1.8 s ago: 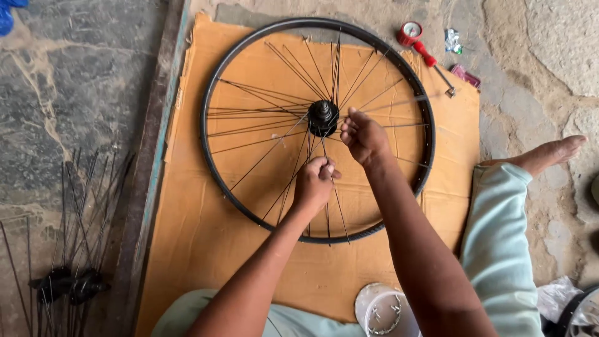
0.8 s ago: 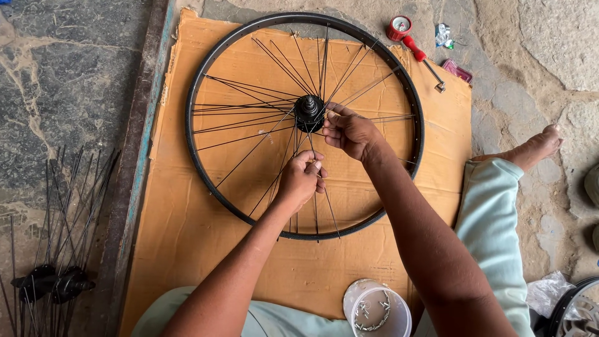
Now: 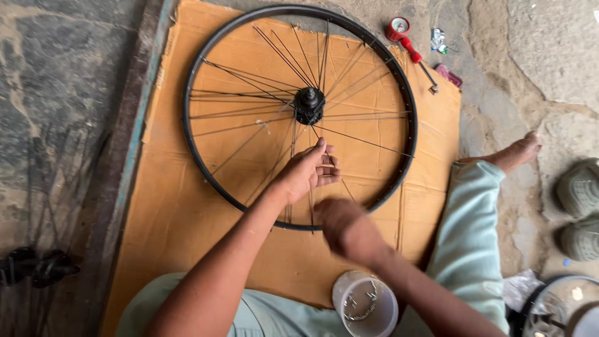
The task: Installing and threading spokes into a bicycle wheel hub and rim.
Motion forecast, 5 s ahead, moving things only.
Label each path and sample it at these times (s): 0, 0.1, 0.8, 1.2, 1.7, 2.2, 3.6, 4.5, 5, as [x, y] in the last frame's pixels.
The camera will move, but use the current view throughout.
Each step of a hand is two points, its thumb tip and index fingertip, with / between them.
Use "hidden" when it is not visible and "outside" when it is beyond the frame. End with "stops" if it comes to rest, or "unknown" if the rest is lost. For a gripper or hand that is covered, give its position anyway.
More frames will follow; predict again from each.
black bicycle wheel with hub and spokes: [304, 113] [300, 110] [298, 102] [299, 98] [306, 106] [325, 114] [346, 141] [346, 129] [338, 121]
small silver spoke nipple: hidden hidden hidden hidden hidden hidden [439, 180] [419, 188] [412, 193]
left hand: [324, 146]/[333, 152] [328, 156]/[334, 157] [343, 167]/[347, 173] [365, 185]/[370, 192] [370, 177]/[376, 186] [383, 164]/[389, 169] [417, 167]/[412, 168] [414, 173]/[413, 184] [408, 177]/[406, 188]
right hand: [331, 223]/[326, 219] [342, 240]/[329, 225] [396, 185]/[391, 192] [394, 176]/[390, 184] [346, 290]/[346, 283] [357, 296]/[357, 291] [426, 187]/[442, 180] [420, 186]/[434, 182] [415, 191]/[429, 183]

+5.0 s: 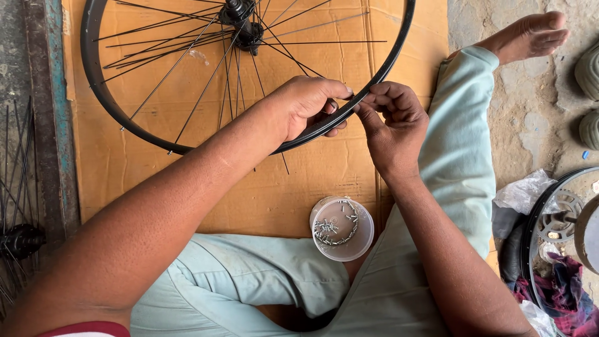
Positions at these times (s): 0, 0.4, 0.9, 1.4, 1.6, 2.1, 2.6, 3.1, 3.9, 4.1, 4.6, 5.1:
black bicycle wheel with hub and spokes: [245, 30] [241, 31] [239, 25] [235, 28] [241, 28] [239, 27] [239, 23] [237, 24] [237, 28] [234, 32] [231, 37] [227, 36]
small silver spoke nipple: [357, 109] [355, 110] [354, 110] [353, 118] [352, 121] [350, 123] [346, 125] [347, 126] [344, 133] hidden hidden hidden
left hand: [350, 90]/[351, 104] [348, 92]/[349, 105] [347, 94]/[348, 107] [346, 102]/[347, 114] [349, 102]/[349, 113] [347, 106]/[345, 114] [341, 108]/[342, 115] [343, 113]/[343, 119] [343, 117]/[341, 126] [342, 118]/[338, 128] [341, 121]/[336, 129] [341, 116]/[332, 131]
right hand: [360, 105]/[373, 91] [358, 107]/[371, 93] [357, 109]/[370, 97] [355, 113]/[369, 106] [354, 121]/[353, 118] [352, 122]/[351, 118] [348, 122]/[345, 122] [348, 125]/[346, 122] [345, 132]/[348, 130] [349, 149]/[357, 139] [327, 227]/[329, 224] [332, 241]/[328, 235]

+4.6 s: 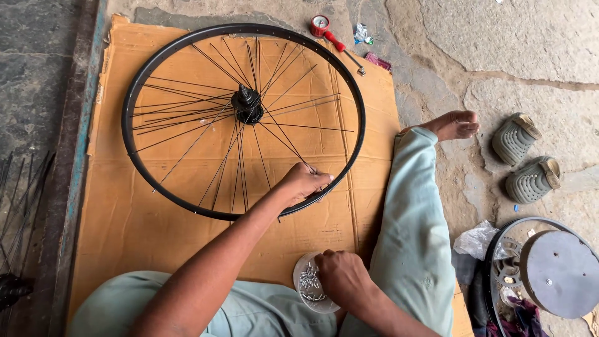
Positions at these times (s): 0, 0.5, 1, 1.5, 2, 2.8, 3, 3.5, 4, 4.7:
black bicycle wheel with hub and spokes: [245, 113] [243, 112] [242, 112] [243, 111] [258, 108] stops
clear plastic tub of spoke nipples: [318, 282] [327, 283] [325, 280] [348, 235] stops
small silver spoke nipple: hidden hidden hidden hidden hidden [347, 180] [346, 174] [338, 179] [336, 180] [331, 184]
left hand: [330, 178]/[326, 185] [330, 175]/[322, 187] [330, 169]/[322, 182] [328, 167]/[318, 178] [312, 166]/[309, 182] [333, 150]/[332, 158] [334, 151]/[332, 159] [333, 151]/[331, 160] [336, 166]/[327, 159] [332, 167]/[319, 159]
right hand: [322, 271]/[323, 268] [325, 289]/[320, 284] [329, 303]/[313, 296] [361, 207]/[357, 195] [359, 168]/[353, 160] [352, 181]/[351, 176] [344, 178]/[349, 172] [339, 176]/[343, 173] [335, 177]/[336, 177] [332, 182]/[333, 181]

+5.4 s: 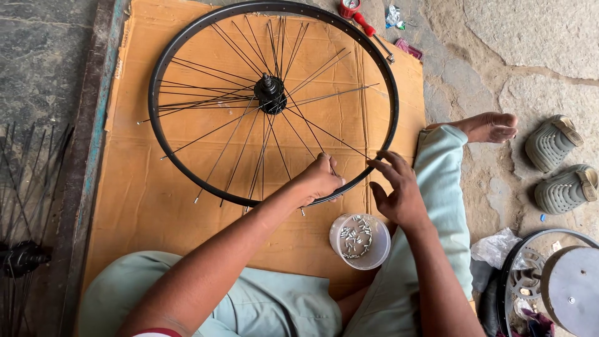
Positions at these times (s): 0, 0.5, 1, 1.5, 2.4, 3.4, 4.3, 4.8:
black bicycle wheel with hub and spokes: [272, 99] [282, 99] [284, 108] [268, 95] [269, 106] [254, 100] stops
left hand: [346, 179]/[334, 166] [305, 198]/[304, 180] [162, 153]/[154, 158] [168, 144]/[175, 133] [174, 167]/[178, 165] [269, 129]/[281, 133] [265, 132]/[278, 135] [274, 149]/[283, 142]
right hand: [375, 180]/[375, 160] [339, 201]/[338, 191] [299, 221]/[297, 211] [278, 209]/[265, 198] [250, 221]/[245, 213] [277, 109]/[272, 114] [269, 188]/[265, 186] [274, 184]/[271, 182]

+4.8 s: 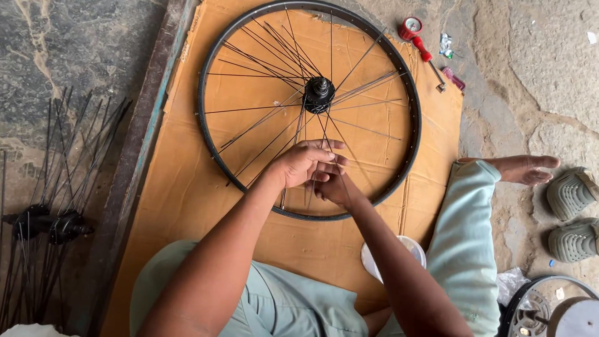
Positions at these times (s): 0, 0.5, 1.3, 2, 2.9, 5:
black bicycle wheel with hub and spokes: [314, 104] [316, 99] [315, 89] [309, 84] [306, 94] [346, 115]
clear plastic tub of spoke nipples: [393, 259] [393, 259] [392, 252] [370, 196] stops
small silver spoke nipple: hidden hidden hidden [390, 203] [380, 188] hidden
left hand: [333, 155]/[341, 148] [347, 170]/[349, 172] [359, 176]/[365, 182] [373, 167]/[375, 175] [374, 177]/[365, 183] [383, 208]/[374, 212]
right hand: [316, 185]/[313, 182] [420, 190]/[419, 192] [383, 265]/[382, 264] [397, 198]/[395, 193] [382, 188]/[393, 186] unknown

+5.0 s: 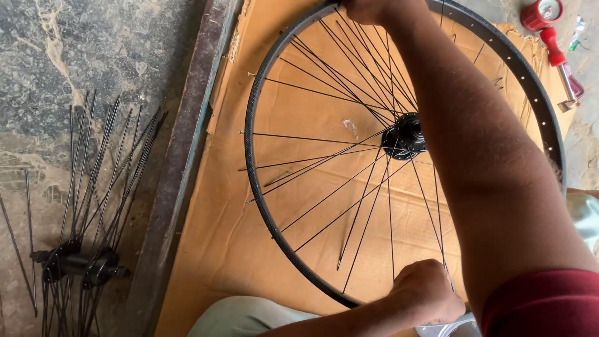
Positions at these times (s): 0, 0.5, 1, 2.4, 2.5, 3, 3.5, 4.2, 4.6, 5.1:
black bicycle wheel with hub and spokes: [405, 145] [401, 144] [401, 144] [399, 137] [404, 137] [413, 129] [403, 128] [404, 131] [396, 126] [392, 122]
left hand: [443, 310]/[425, 301] [441, 306]/[423, 294] [434, 305]/[415, 296] [465, 300]/[452, 302] [468, 298]/[454, 300] [468, 283]/[464, 288] [465, 278]/[463, 280] [469, 280]/[457, 288] [461, 272]/[447, 279] [455, 264]/[444, 271]

